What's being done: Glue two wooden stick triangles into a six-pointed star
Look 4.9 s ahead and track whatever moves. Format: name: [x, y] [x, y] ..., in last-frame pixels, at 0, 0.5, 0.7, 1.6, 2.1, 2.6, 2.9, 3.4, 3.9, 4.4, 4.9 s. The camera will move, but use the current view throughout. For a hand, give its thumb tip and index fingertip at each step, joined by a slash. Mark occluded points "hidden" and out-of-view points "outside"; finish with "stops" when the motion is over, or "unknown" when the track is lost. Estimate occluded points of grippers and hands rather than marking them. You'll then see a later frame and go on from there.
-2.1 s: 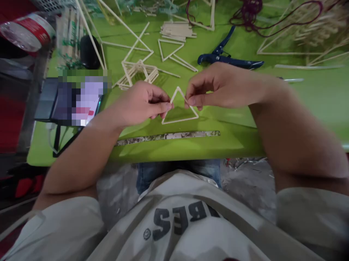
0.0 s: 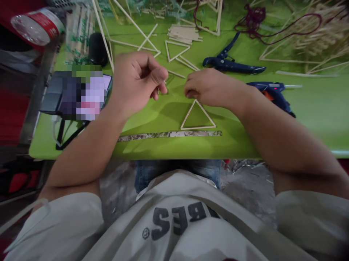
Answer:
left hand: [174, 65]/[164, 82] [184, 86]/[186, 78] [194, 88]/[189, 92] [180, 66]/[174, 84] [192, 87]/[188, 87] [184, 64]/[175, 89] [186, 69]/[176, 90] [185, 86]/[184, 86] [201, 88]/[193, 97] [203, 88]/[192, 89] [192, 77]/[185, 90]
right hand: [190, 95]/[189, 100] [196, 85]/[194, 87] [194, 82]/[190, 84] unknown

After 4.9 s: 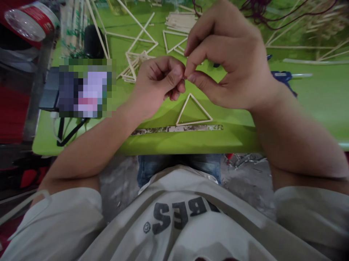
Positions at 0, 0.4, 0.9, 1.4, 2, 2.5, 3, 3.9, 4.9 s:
left hand: [189, 66]/[182, 81] [196, 73]/[193, 75] [200, 68]/[187, 86] [177, 52]/[174, 67] [208, 112]/[211, 102] [198, 74]/[183, 94] [196, 76]/[179, 104] [181, 69]/[183, 80] [182, 73]/[180, 76]
right hand: [190, 75]/[187, 77] [196, 63]/[195, 67] [185, 74]/[187, 80] unknown

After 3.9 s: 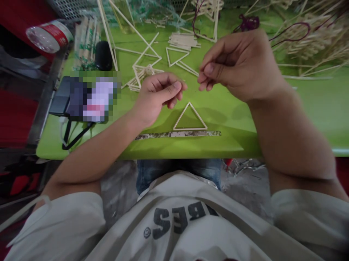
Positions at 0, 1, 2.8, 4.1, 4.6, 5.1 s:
wooden stick triangle: [190, 120] [190, 120] [190, 120] [181, 103] [196, 53] [185, 50]
left hand: [183, 82]/[185, 91] [184, 86]/[183, 88] [189, 113]/[176, 118] [169, 99]/[168, 100] [184, 78]/[180, 77] [184, 78]/[183, 85]
right hand: [193, 72]/[202, 71] [201, 64]/[204, 61] outside [177, 115]/[193, 117] [191, 76]/[199, 87] [187, 73]/[190, 79]

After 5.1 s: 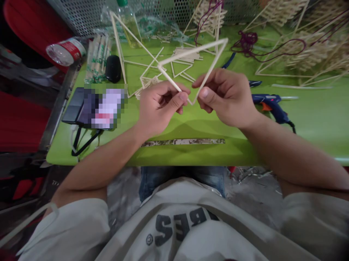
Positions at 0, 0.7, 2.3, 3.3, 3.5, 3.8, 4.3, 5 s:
wooden stick triangle: [193, 70] [184, 64] [123, 9] [98, 10] [104, 14] [103, 12] [98, 12] [95, 23]
left hand: [191, 93]/[189, 97] [187, 89]/[185, 93] [140, 46]/[147, 55] [114, 34]/[126, 51] [117, 37]/[128, 55] [116, 37]/[126, 52] [113, 35]/[122, 50] [111, 35]/[120, 49]
right hand: [194, 90]/[195, 92] [186, 100]/[191, 111] [272, 184]/[285, 192] unknown

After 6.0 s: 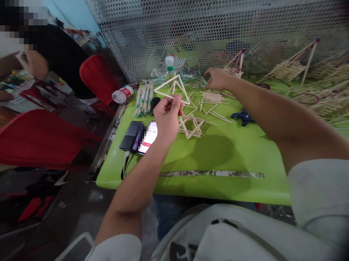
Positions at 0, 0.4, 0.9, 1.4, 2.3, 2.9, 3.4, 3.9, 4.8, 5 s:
wooden stick triangle: [174, 90] [181, 94] [224, 125] [235, 140] [223, 154] [226, 153] [227, 153] [221, 154] [221, 152] [219, 151]
layered wooden stick star: [191, 126] [187, 127] [224, 156] [228, 152] [228, 152] [226, 153] [227, 153] [221, 154] [220, 151] [219, 150]
left hand: [180, 94]/[182, 103] [186, 98]/[187, 107] [235, 135]/[225, 136] [244, 160]/[231, 155] [211, 161]/[204, 158] [214, 162]/[217, 152] [213, 164]/[213, 158] [211, 164]/[211, 159] [208, 162]/[203, 166] [207, 161]/[203, 166]
right hand: [203, 85]/[207, 76] [193, 136]/[192, 132] [235, 165]/[230, 162] [245, 133]/[243, 135] [224, 137]/[224, 137] [236, 157]/[233, 156] [248, 154]/[239, 160] unknown

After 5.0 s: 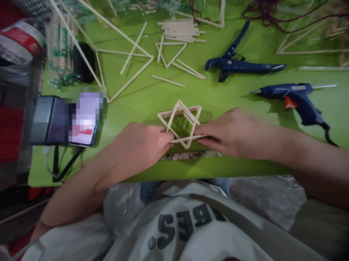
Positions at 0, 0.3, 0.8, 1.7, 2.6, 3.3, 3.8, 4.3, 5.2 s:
wooden stick triangle: [183, 126] [183, 126] [184, 125] [182, 118] [185, 107] [178, 109] [180, 115] stops
layered wooden stick star: [182, 125] [183, 126] [183, 124] [186, 122] [188, 110] [179, 109] [180, 115] stops
left hand: [165, 142]/[163, 147] [165, 143]/[162, 149] [166, 140]/[162, 147] [169, 137]/[158, 145] [170, 133]/[165, 139] [169, 128]/[164, 133] [168, 131]/[165, 133] [166, 136]/[166, 118] [163, 130]/[166, 122]
right hand: [200, 138]/[199, 141] [200, 138]/[199, 142] [200, 137]/[199, 141] [236, 82]/[226, 97] [229, 123]/[222, 108] [205, 129]/[203, 129] [197, 126]/[193, 113] [197, 124]/[194, 117] [196, 127]/[191, 118]

